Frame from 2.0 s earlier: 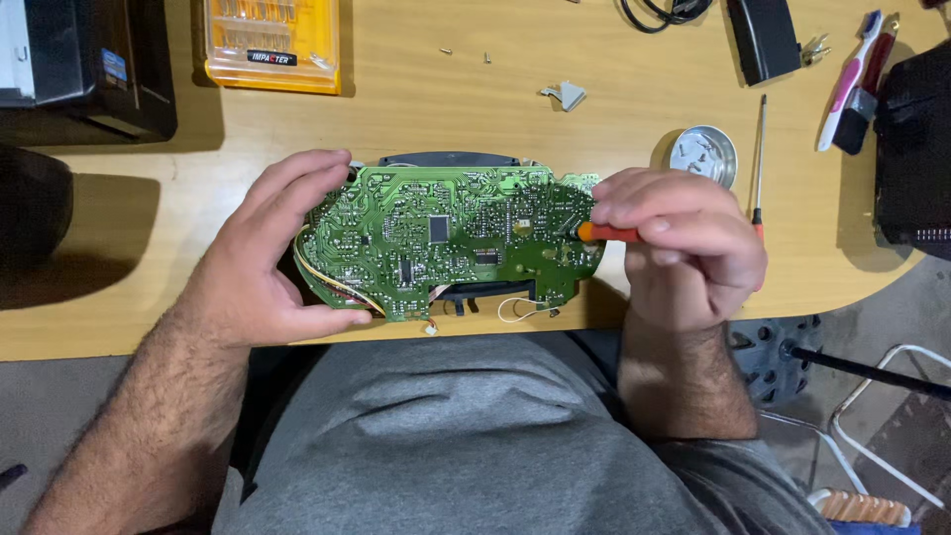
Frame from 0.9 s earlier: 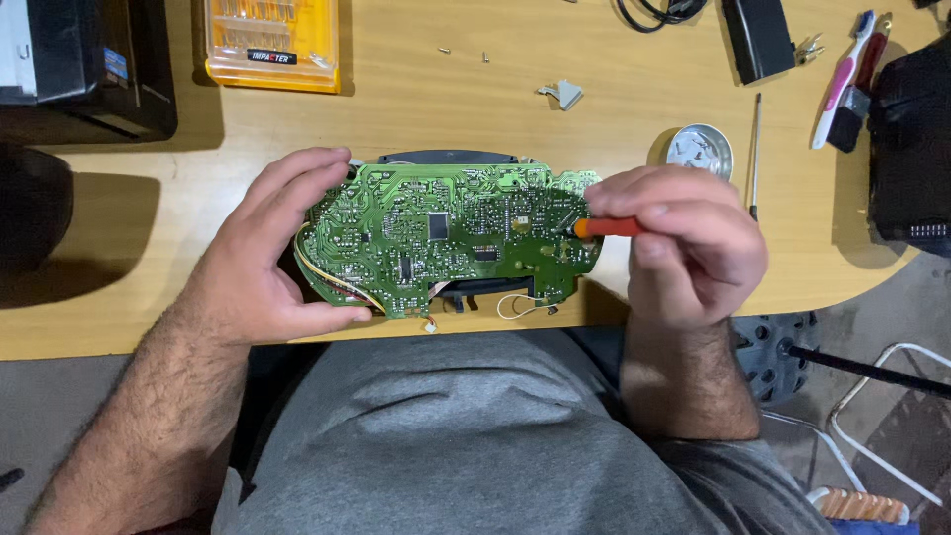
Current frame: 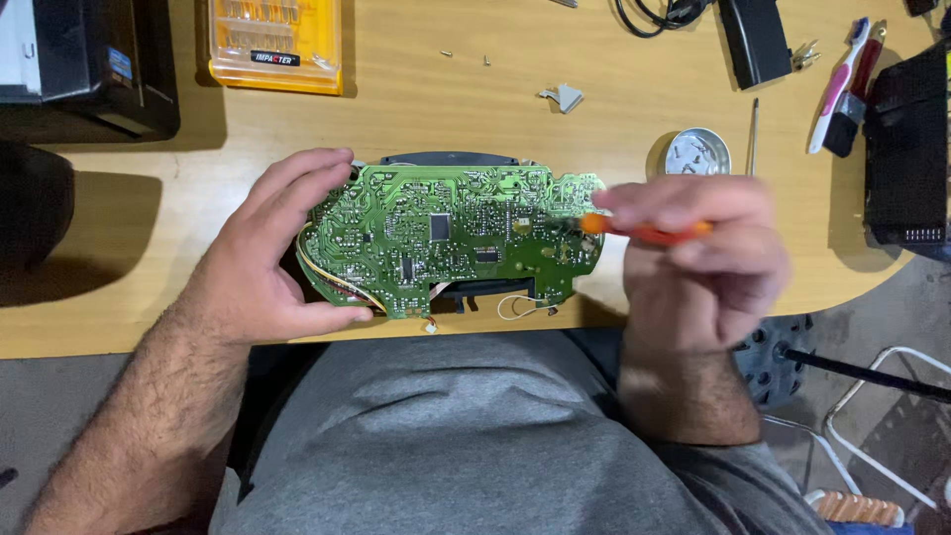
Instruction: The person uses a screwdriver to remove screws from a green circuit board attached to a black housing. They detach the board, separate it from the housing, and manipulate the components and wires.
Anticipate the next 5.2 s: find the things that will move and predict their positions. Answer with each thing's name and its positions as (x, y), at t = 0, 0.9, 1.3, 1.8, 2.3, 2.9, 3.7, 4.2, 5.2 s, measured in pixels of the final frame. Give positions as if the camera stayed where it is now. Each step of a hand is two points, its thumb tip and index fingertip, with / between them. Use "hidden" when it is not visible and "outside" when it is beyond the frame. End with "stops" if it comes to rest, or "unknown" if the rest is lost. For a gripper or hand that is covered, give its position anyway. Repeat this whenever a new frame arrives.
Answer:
short red-orange precision screwdriver: (632, 227) hidden hidden hidden (576, 111) (536, 46) (736, 226) (696, 226) (651, 210)
small silver screw: hidden hidden hidden hidden (538, 98) (495, 66) stops
right hand: (660, 231)/(675, 252) (560, 229)/(578, 240) (552, 249)/(564, 220) (563, 237)/(584, 240) (568, 117)/(568, 122) (521, 59)/(522, 66) (727, 234)/(796, 220) (710, 236)/(742, 213) (643, 217)/(650, 197)

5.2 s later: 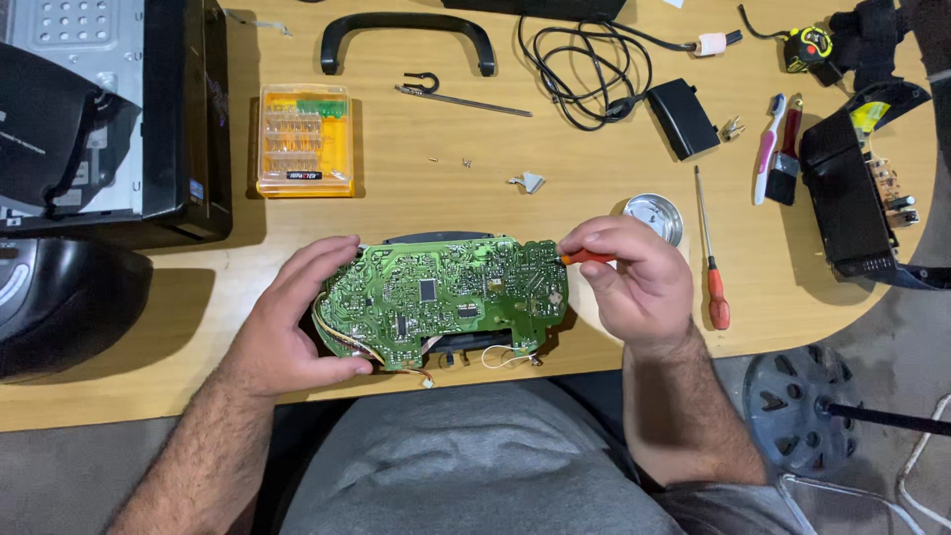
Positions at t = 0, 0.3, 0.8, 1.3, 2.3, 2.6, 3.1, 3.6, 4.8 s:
short red-orange precision screwdriver: (588, 256) (586, 255) (651, 253) (655, 242) (744, 238) (702, 235) (645, 240) (580, 246) (543, 259)
left hand: (379, 367)/(355, 251) (380, 365)/(355, 250) (379, 367)/(356, 250) (369, 370)/(357, 250) (358, 376)/(348, 256) (360, 373)/(349, 253) (365, 370)/(356, 254) stops
right hand: (583, 262)/(586, 246) (618, 253)/(587, 248) (705, 249)/(688, 247) (684, 241)/(678, 238) (800, 242)/(801, 222) (742, 226)/(753, 222) (584, 248)/(601, 270) (578, 252)/(590, 266) (563, 268)/(558, 249)

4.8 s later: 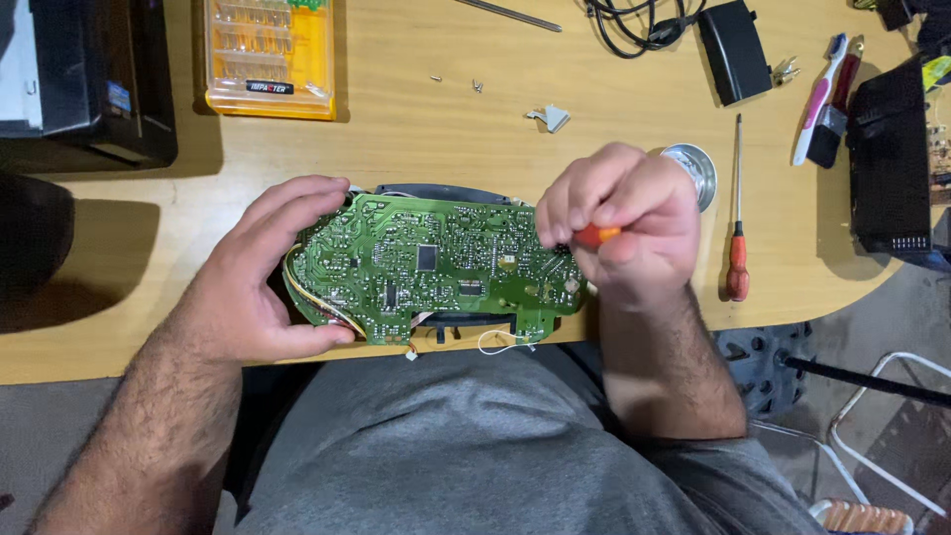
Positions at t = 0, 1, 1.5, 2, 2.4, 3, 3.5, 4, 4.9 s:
short red-orange precision screwdriver: (591, 235) (604, 222) (605, 224) (614, 215) (609, 225) (605, 232) (605, 231) (616, 238) (570, 246)
right hand: (621, 250)/(610, 221) (615, 249)/(620, 208) (684, 228)/(612, 205) (621, 179)/(628, 195) (649, 186)/(608, 197) (640, 249)/(610, 214) (674, 264)/(604, 228) (667, 287)/(629, 213) (540, 235)/(555, 245)

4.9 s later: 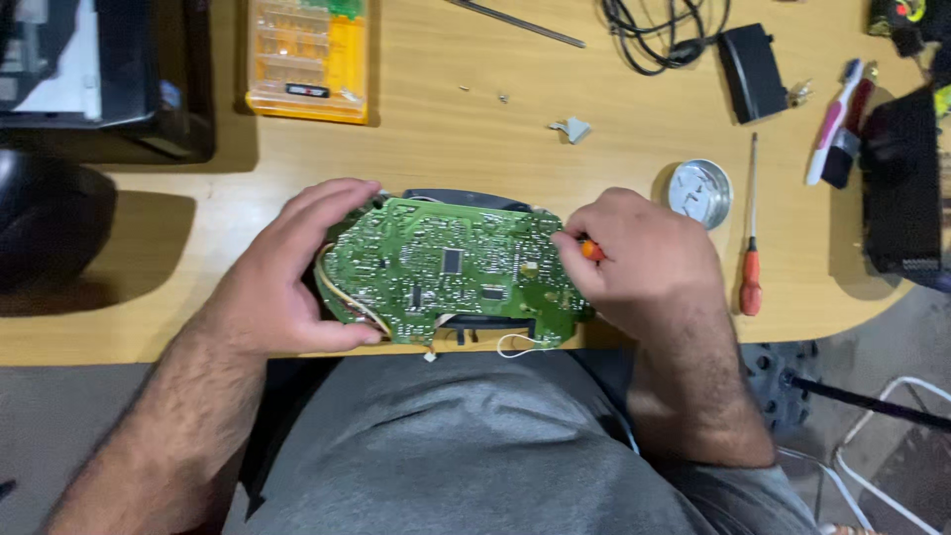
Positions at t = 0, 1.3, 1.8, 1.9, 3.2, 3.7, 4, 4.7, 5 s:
green circuit board with black housing: (458, 270) (461, 277) (461, 281) (463, 280) (449, 280) (450, 282) (462, 284) (469, 309) (474, 304)
short red-orange precision screwdriver: (590, 250) (588, 247) (531, 81) (530, 82) (427, 215) (430, 213) (430, 218) (425, 290) (422, 279)
small silver screw: hidden hidden (521, 92) (521, 95) (475, 101) stops
left hand: (381, 336)/(370, 189) (373, 365)/(360, 193) (374, 371)/(363, 209) (375, 369)/(363, 210) (374, 368)/(365, 219) (360, 224)/(409, 195) (396, 220)/(424, 235) (406, 273)/(424, 276) (415, 271)/(428, 271)
right hand: (562, 237)/(575, 248) (585, 250)/(571, 237) (532, 101)/(520, 96) (534, 98)/(519, 96) (422, 230)/(420, 194) (421, 224)/(420, 193) (423, 229)/(418, 197) (439, 316)/(434, 283) (431, 294)/(433, 266)

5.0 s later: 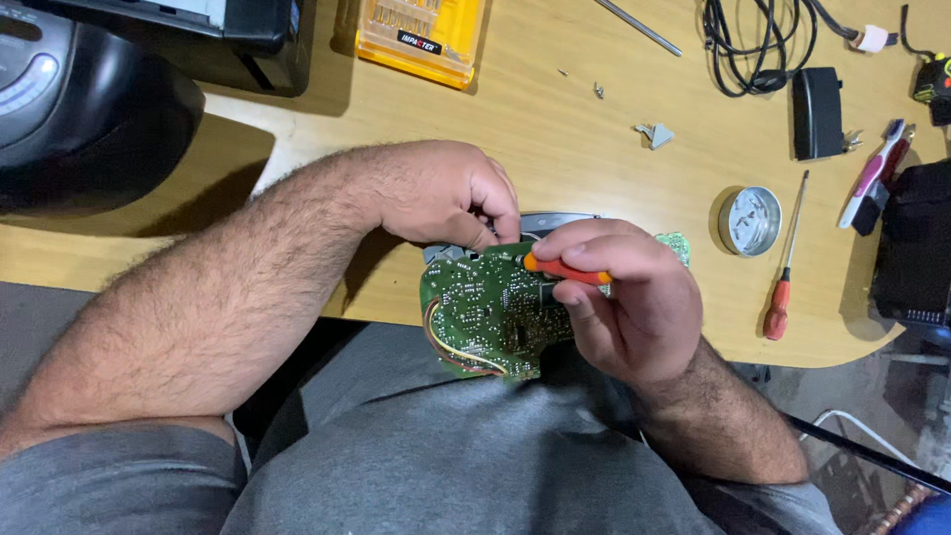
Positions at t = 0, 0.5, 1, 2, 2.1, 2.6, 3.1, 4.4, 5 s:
short red-orange precision screwdriver: (562, 269) (564, 270) (559, 265) (548, 263) (544, 266) (553, 266) (547, 276) (564, 244) (557, 235)
left hand: (495, 255)/(505, 256) (492, 248)/(507, 252) (493, 249)/(511, 253) (497, 252)/(506, 255) (497, 253)/(510, 254) (494, 250)/(512, 252) (534, 283)/(544, 278) (550, 264)/(546, 227) (545, 273)/(562, 229)
right hand: (567, 285)/(578, 258) (571, 285)/(579, 258) (554, 283)/(580, 241) (598, 282)/(568, 266) (597, 297)/(571, 277) (605, 300)/(568, 270) (597, 299)/(563, 281) (610, 264)/(574, 231) (594, 270)/(581, 200)

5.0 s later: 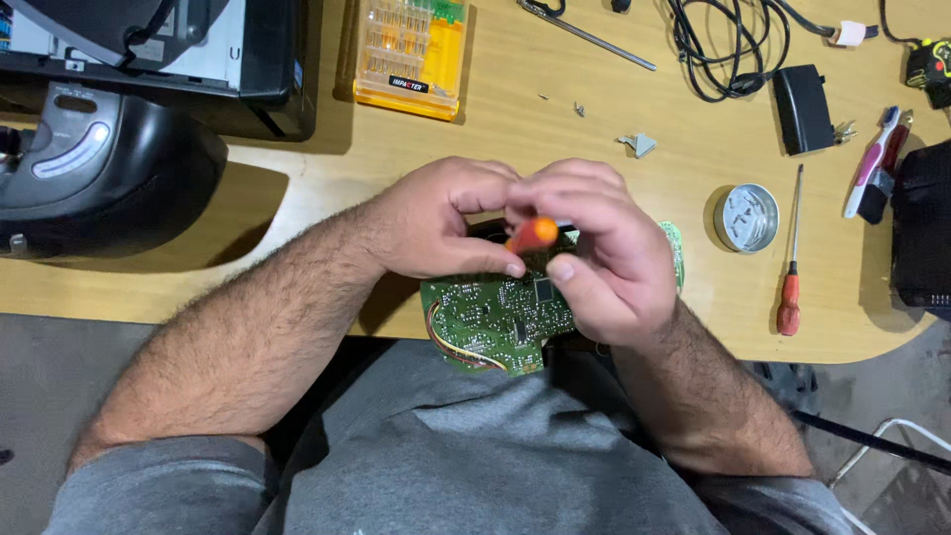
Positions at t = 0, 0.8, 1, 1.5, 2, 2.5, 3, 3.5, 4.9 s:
short red-orange precision screwdriver: (528, 238) (467, 142) (466, 136) (462, 126) (481, 128) (534, 225) (599, 297) (539, 279) (479, 276)
left hand: (526, 275)/(538, 234) (495, 199)/(484, 165) (494, 190)/(486, 158) (494, 180)/(483, 149) (498, 180)/(494, 151) (514, 247)/(528, 213) (422, 277)/(415, 232) (418, 301)/(440, 253) (434, 276)/(434, 272)
right hand: (557, 264)/(540, 203) (489, 258)/(514, 253) (493, 258)/(512, 254) (577, 196)/(575, 188) (597, 123)/(597, 121) (530, 258)/(520, 220) (616, 313)/(611, 279) (542, 293)/(545, 259) (478, 292)/(469, 252)

